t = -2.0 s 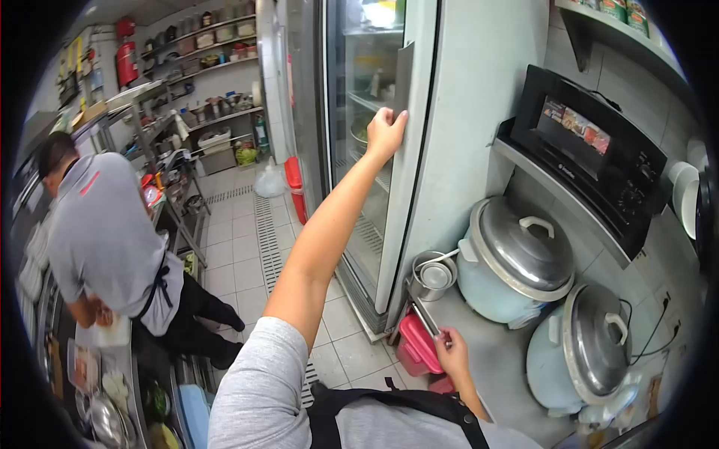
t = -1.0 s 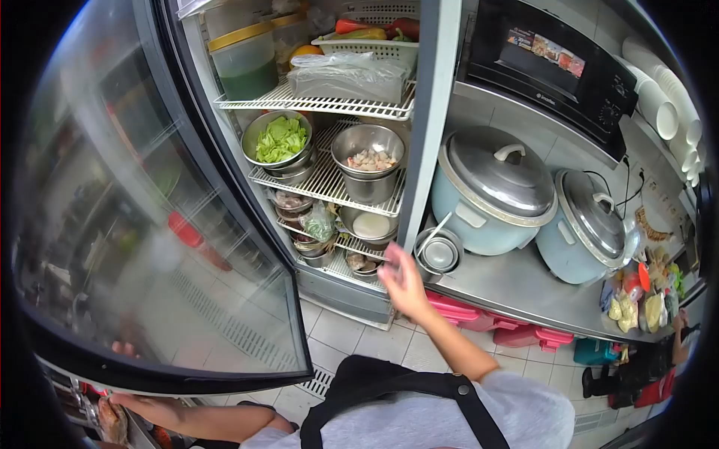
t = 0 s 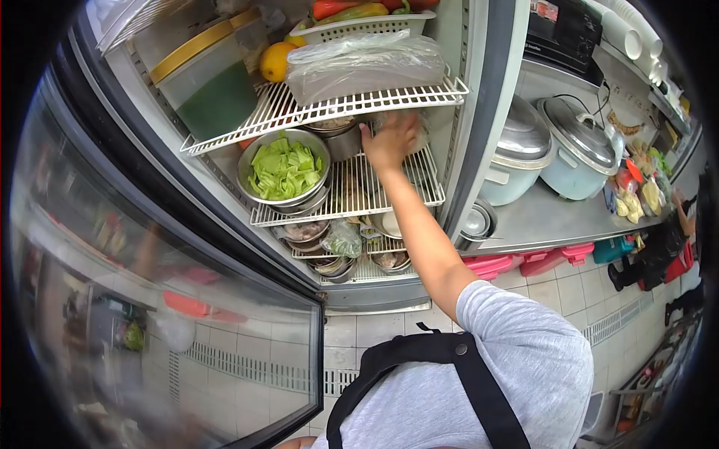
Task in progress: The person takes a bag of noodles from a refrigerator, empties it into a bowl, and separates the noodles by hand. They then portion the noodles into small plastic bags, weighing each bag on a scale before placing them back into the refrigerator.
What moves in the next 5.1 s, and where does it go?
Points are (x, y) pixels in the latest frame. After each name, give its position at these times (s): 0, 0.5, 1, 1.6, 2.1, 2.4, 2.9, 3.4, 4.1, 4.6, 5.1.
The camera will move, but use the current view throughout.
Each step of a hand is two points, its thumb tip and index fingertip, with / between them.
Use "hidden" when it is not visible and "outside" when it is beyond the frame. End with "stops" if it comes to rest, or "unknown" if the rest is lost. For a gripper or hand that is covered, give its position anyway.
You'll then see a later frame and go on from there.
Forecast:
glass refrigerator door: (157, 309) (169, 302) (226, 278) (298, 288) stops
large clear plastic bag: (404, 130) (378, 150) (556, 276) (631, 245) (634, 210) (628, 211) (616, 224) (595, 217) (592, 215) (616, 202) (622, 206)
small bag of noodles: hidden (400, 158) (637, 271) (680, 240) (665, 191) (656, 196) (642, 201) (648, 187) stops
small bag of noodles: hidden hidden (620, 208) (620, 208) (620, 208) (620, 208) (620, 208) (620, 208) (619, 203) (628, 191) (616, 205)
left hand: (192, 412)/(181, 400) (201, 373)/(191, 360) (281, 346)/(259, 327) (624, 225)/(613, 217) (625, 205)/(625, 205) (640, 214)/(639, 214) (604, 212)/(602, 214) (588, 206)/(579, 211) (606, 214)/(596, 209) (621, 198)/(618, 194) (652, 213)/(651, 215)
right hand: (367, 128)/(400, 105) (396, 190)/(401, 167) (541, 299)/(562, 282) (624, 263)/(636, 256) (633, 222)/(636, 216) (613, 223)/(610, 222) (619, 225)/(610, 216) (622, 213)/(617, 201) (620, 207)/(616, 198) (630, 193)/(621, 187) (613, 212)/(611, 201)

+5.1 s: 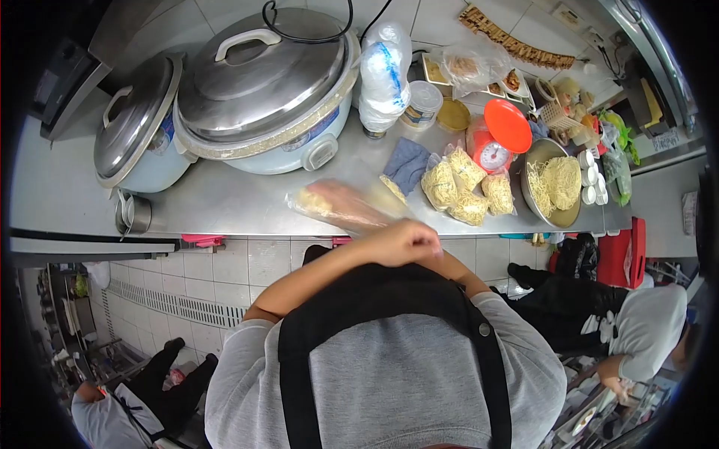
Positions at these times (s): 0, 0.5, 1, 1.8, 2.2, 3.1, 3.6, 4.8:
large clear plastic bag: (343, 205) (358, 201) (350, 183) (358, 173) (365, 189) (360, 188) (347, 191) (343, 195)
small bag of noodles: (315, 203) (339, 179) (345, 173) hidden hidden (344, 195) hidden hidden
small bag of noodles: (439, 184) (439, 184) (439, 184) (434, 161) (378, 188) (355, 172) hidden hidden
small bag of noodles: (469, 208) (469, 208) (469, 208) (469, 208) (469, 208) (446, 211) hidden hidden
small bag of noodles: (465, 168) (465, 168) (465, 168) (465, 168) (465, 168) (465, 168) (465, 168) (406, 183)
left hand: (434, 254)/(433, 256) (312, 186)/(313, 196) (301, 196)/(299, 206) (356, 167)/(343, 146) (350, 162)/(363, 161) (328, 170)/(338, 164) (344, 188)/(356, 180) (327, 205)/(330, 164)
right hand: (325, 212)/(322, 188) (334, 197)/(333, 172) (373, 210)/(371, 199) (410, 173)/(464, 146) (323, 191)/(323, 182) (445, 228)/(444, 194) (329, 213)/(319, 197) (406, 200)/(394, 153)

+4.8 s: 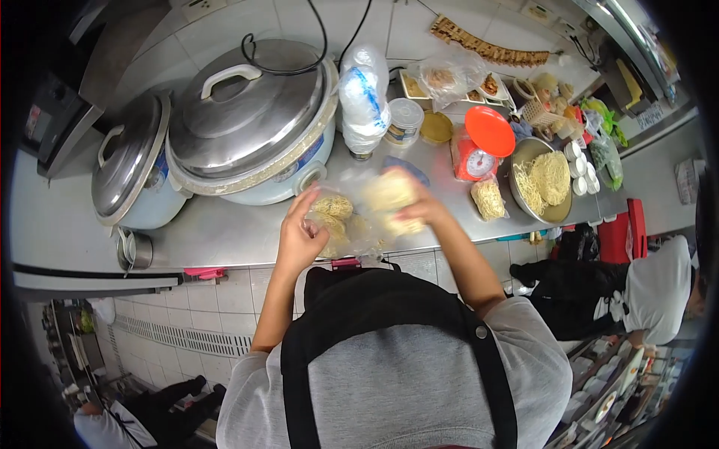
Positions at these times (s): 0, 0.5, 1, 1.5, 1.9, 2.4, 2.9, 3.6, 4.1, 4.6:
glass refrigerator door: (90, 292) (90, 292) (90, 292) (90, 292) (90, 292) (90, 292) (90, 292) (90, 292) (90, 292) (45, 335)
large clear plastic bag: (335, 220) (345, 211) (345, 206) (344, 209) (341, 209) (334, 213) (306, 222) (291, 234) (175, 345) (109, 331)
small bag of noodles: (387, 221) (387, 221) (387, 221) (387, 221) (378, 222) (422, 199) (315, 222) hidden hidden hidden
small bag of noodles: (393, 202) (345, 201) (346, 199) hidden hidden hidden hidden hidden hidden hidden
small bag of noodles: (488, 199) (488, 199) (468, 200) (418, 200) (338, 202) (332, 207) hidden hidden hidden hidden
left hand: (320, 230)/(319, 191) (320, 223)/(307, 175) (321, 222)/(318, 174) (334, 224)/(330, 174) (328, 223)/(323, 173) (324, 227)/(321, 177) (304, 236)/(279, 177) (264, 240)/(235, 202) (159, 316)/(136, 286) unknown
right hand: (395, 218)/(378, 174) (359, 209)/(349, 193) (467, 216)/(480, 199) (319, 224)/(328, 204) (378, 241)/(382, 210) (436, 191)/(414, 178) (319, 237)/(309, 210) (331, 203)/(327, 195) (171, 321)/(173, 315) (95, 302)/(99, 302)

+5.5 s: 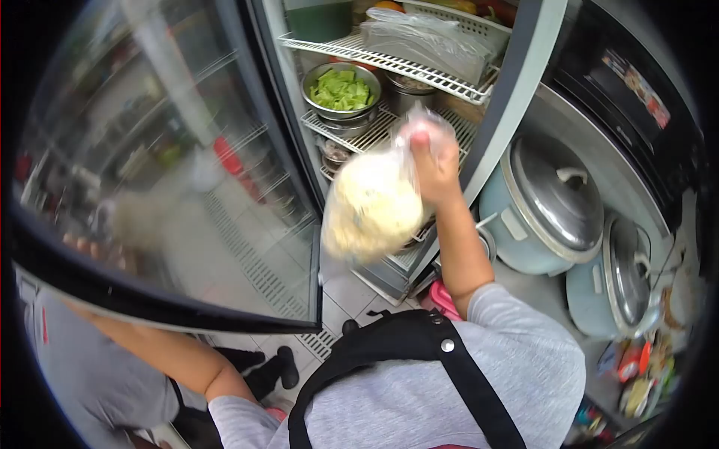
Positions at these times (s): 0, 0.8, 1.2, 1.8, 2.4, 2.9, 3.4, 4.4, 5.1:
glass refrigerator door: (169, 180) (190, 169) (191, 171) (194, 165) (237, 145) (489, 310) hidden hidden hidden
large clear plastic bag: (376, 204) (394, 120) (437, 115) (455, 123) (461, 132) hidden hidden hidden hidden
left hand: (61, 268)/(56, 238) (87, 266)/(83, 250) (94, 266)/(92, 251) (97, 257)/(96, 241) (135, 220)/(145, 158) (467, 17)/(447, 20) unknown
right hand: (407, 132)/(398, 148) (369, 128)/(373, 115) (420, 123)/(450, 109) (410, 113)/(429, 88) (427, 264)/(438, 245) (526, 389)/(532, 382) unknown

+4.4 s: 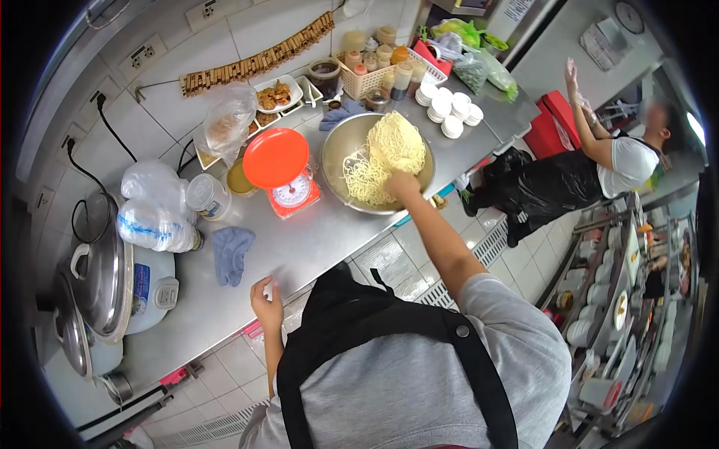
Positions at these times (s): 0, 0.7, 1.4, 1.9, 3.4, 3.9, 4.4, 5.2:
clump of yellow noodles: (394, 146) (386, 136) (379, 168) (377, 172) (385, 153) (380, 154) (380, 153) (377, 169)
left hand: (275, 283)/(271, 279) (342, 198)/(335, 199) (382, 194)/(355, 167) (381, 199)/(359, 169) (384, 166)/(362, 149) (384, 179)/(372, 131) (378, 164)/(370, 141) (376, 191)/(363, 157)
right hand: (382, 182)/(393, 182) (381, 149)/(398, 120) (404, 195)/(367, 154) (395, 198)/(363, 166) (403, 161)/(390, 149) (392, 175)/(379, 135) (381, 164)/(377, 141) (383, 184)/(366, 158)

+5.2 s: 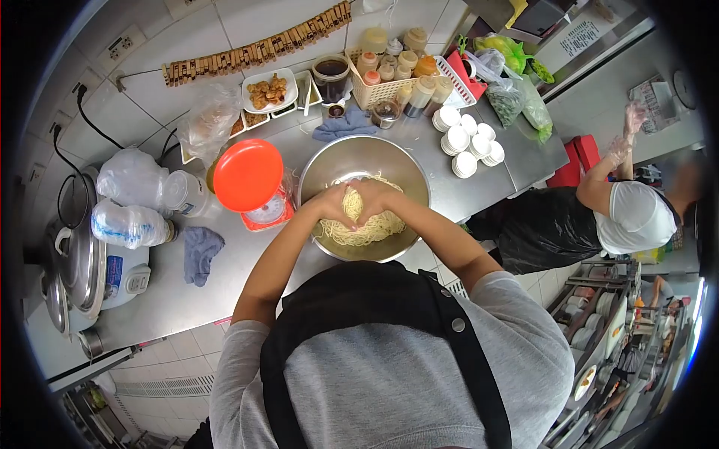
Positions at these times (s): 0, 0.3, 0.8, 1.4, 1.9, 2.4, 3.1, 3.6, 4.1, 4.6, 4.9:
clump of yellow noodles: (356, 210) (361, 205) (362, 202) (370, 200) (357, 208) (362, 201) (366, 200) (376, 193) (385, 196) (355, 206) (357, 194)
left hand: (352, 231)/(350, 185) (365, 226)/(358, 175) (357, 213)/(352, 166) (368, 211)/(366, 181) (345, 222)/(339, 181) (348, 219)/(342, 175) (358, 222)/(349, 175) (361, 198)/(358, 158) (378, 201)/(385, 171) (334, 232)/(335, 187) (346, 196)/(342, 168)
right hand: (361, 225)/(351, 187) (371, 215)/(360, 182) (390, 223)/(379, 171) (388, 207)/(386, 178) (363, 218)/(365, 181) (379, 209)/(377, 178) (382, 214)/(391, 175) (395, 202)/(400, 170) (393, 202)/(397, 175) (361, 217)/(354, 182) (371, 191)/(364, 169)

